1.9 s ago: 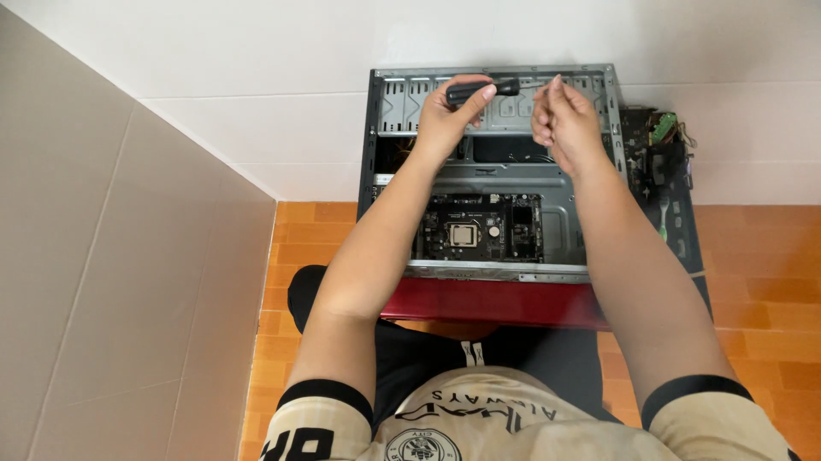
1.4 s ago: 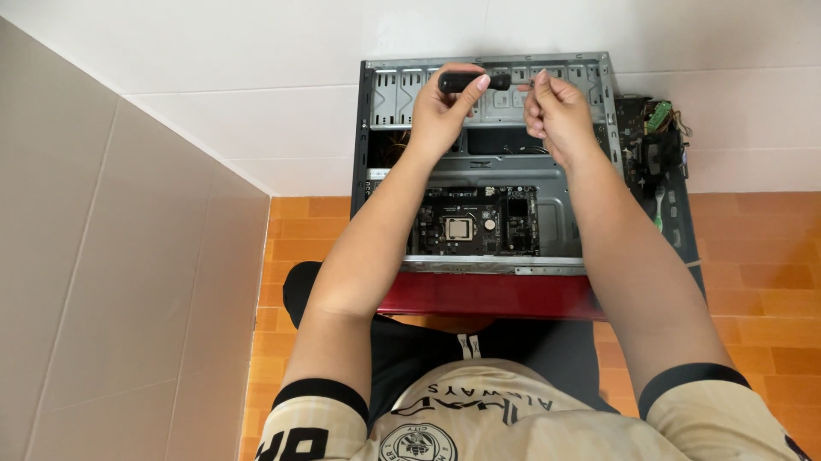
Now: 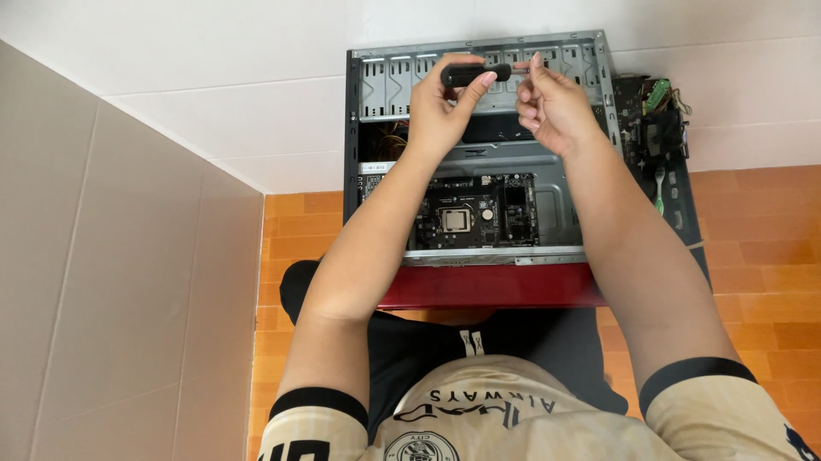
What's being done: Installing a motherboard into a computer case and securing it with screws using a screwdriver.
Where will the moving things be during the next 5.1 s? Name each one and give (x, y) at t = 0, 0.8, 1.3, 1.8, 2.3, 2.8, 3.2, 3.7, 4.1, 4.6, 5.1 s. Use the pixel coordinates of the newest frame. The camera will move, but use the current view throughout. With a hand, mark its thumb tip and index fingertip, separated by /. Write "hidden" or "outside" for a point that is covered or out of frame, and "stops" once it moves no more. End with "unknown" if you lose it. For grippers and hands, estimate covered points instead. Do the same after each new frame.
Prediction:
black-handled screwdriver: (484, 74) (486, 84) (510, 143) (504, 188) (505, 210) (507, 218) stops
small silver screw: (530, 70) (527, 98) hidden hidden hidden hidden hidden hidden hidden hidden hidden
left hand: (491, 78)/(484, 67) (497, 85)/(491, 83) (524, 153)/(517, 144) (507, 208)/(509, 195) (505, 230)/(514, 217) (504, 237)/(519, 228) (507, 241)/(518, 232) (504, 244)/(514, 238) (514, 246)/(512, 234) (507, 245)/(517, 232) (506, 245)/(516, 233)
right hand: (533, 58)/(514, 68) (525, 93)/(525, 110) (520, 189)/(525, 192) (509, 229)/(511, 232) (504, 235)/(508, 235) (505, 231)/(501, 234) (507, 222)/(497, 228) (511, 215)/(494, 224) (526, 206)/(504, 216) (524, 186)/(506, 197) (523, 186)/(510, 200)

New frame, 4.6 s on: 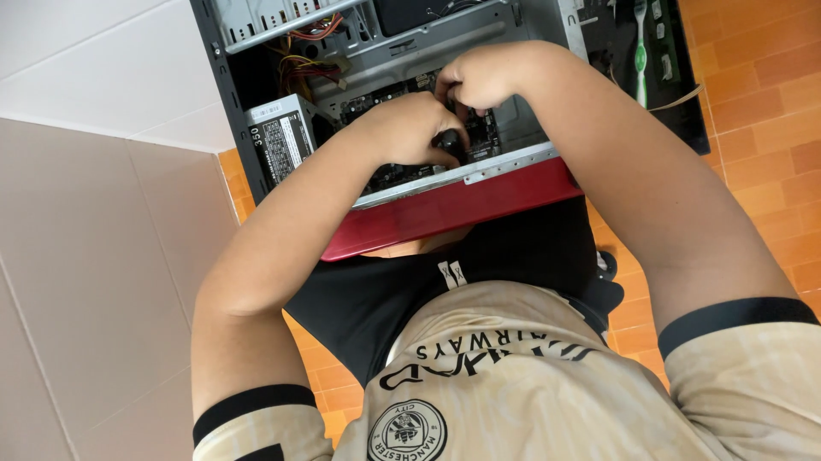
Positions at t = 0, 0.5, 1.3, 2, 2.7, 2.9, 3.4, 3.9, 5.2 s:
left hand: (454, 170)/(464, 150) (452, 170)/(463, 151) (454, 172)/(462, 152) (439, 169)/(471, 165) (454, 157)/(470, 158) (452, 169)/(462, 149) (455, 165)/(489, 135) (462, 159)/(478, 143) (464, 171)/(457, 147)
right hand: (455, 92)/(442, 109) (455, 92)/(447, 112) (453, 97)/(449, 108) (455, 98)/(447, 108) (453, 164)/(423, 111) (448, 164)/(427, 124) (450, 167)/(434, 142) (451, 162)/(430, 128) (447, 165)/(433, 112)

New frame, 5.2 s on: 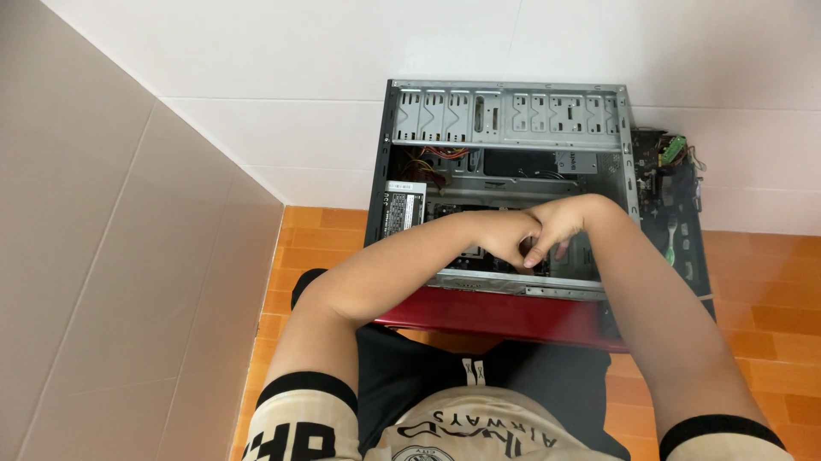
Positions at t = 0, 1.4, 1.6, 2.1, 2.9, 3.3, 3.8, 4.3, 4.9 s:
right hand: (522, 267)/(512, 230) (526, 274)/(512, 235) (521, 274)/(509, 237) (521, 274)/(514, 242) (525, 271)/(524, 247) (525, 268)/(526, 245) (523, 271)/(521, 243) (519, 272)/(514, 236) (524, 272)/(522, 247)

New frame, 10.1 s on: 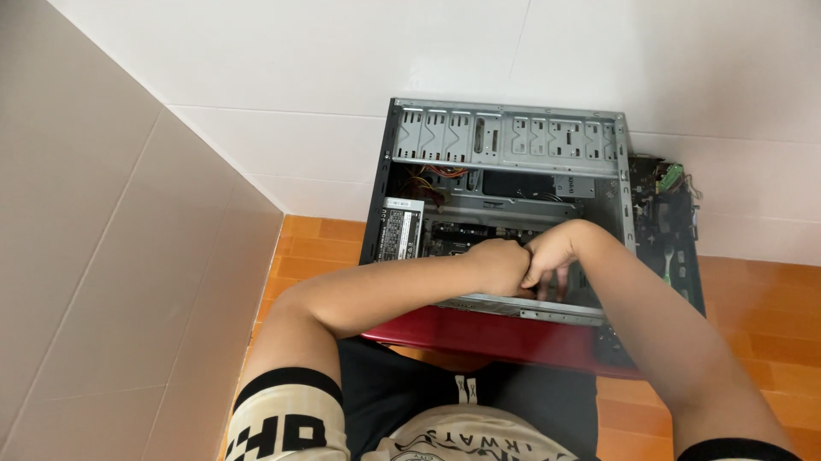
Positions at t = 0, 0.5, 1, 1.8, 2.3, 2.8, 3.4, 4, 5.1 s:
black-handled screwdriver: hidden hidden hidden (530, 266) (517, 273) (526, 234) (530, 231) (527, 227) (533, 211)
left hand: (532, 302)/(514, 287) (525, 297)/(510, 286) (515, 291)/(503, 283) (518, 293)/(505, 279) (523, 292)/(512, 271) (534, 239)/(528, 226) (536, 237)/(526, 225) (535, 236)/(524, 226) (533, 212)/(527, 201)
right hand: (522, 292)/(513, 278) (514, 295)/(512, 279) (512, 298)/(512, 283) (515, 286)/(533, 262) (671, 327)/(654, 314) (628, 345)/(626, 334) (607, 353)/(611, 336) (609, 354)/(610, 347) (612, 353)/(607, 358)

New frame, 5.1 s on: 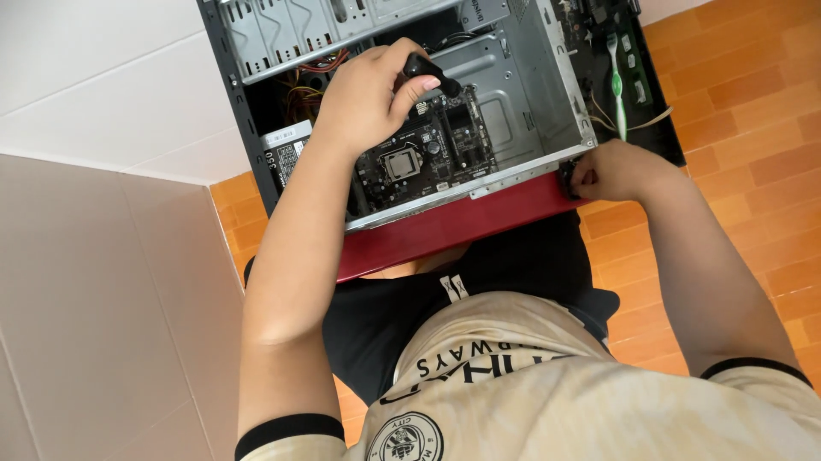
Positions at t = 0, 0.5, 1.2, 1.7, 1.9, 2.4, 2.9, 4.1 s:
black-handled screwdriver: (434, 76) (401, 46) (308, 9) (324, 9) (324, 8) (322, 7) (309, 16) (358, 186)
small silver screw: hidden hidden outside outside outside outside (379, 7) hidden
left hand: (432, 79)/(423, 64) (386, 40)/(381, 38) (280, 6)/(291, 15) (300, 17)/(304, 6) (300, 12)/(303, 5) (297, 10)/(302, 7) (291, 12)/(296, 15) (368, 191)/(342, 180)
right hand: (580, 189)/(576, 195) (672, 52)/(677, 58) outside outside/(411, 3) outside/(404, 2) outside (377, 2)/(382, 19) (377, 175)/(396, 184)

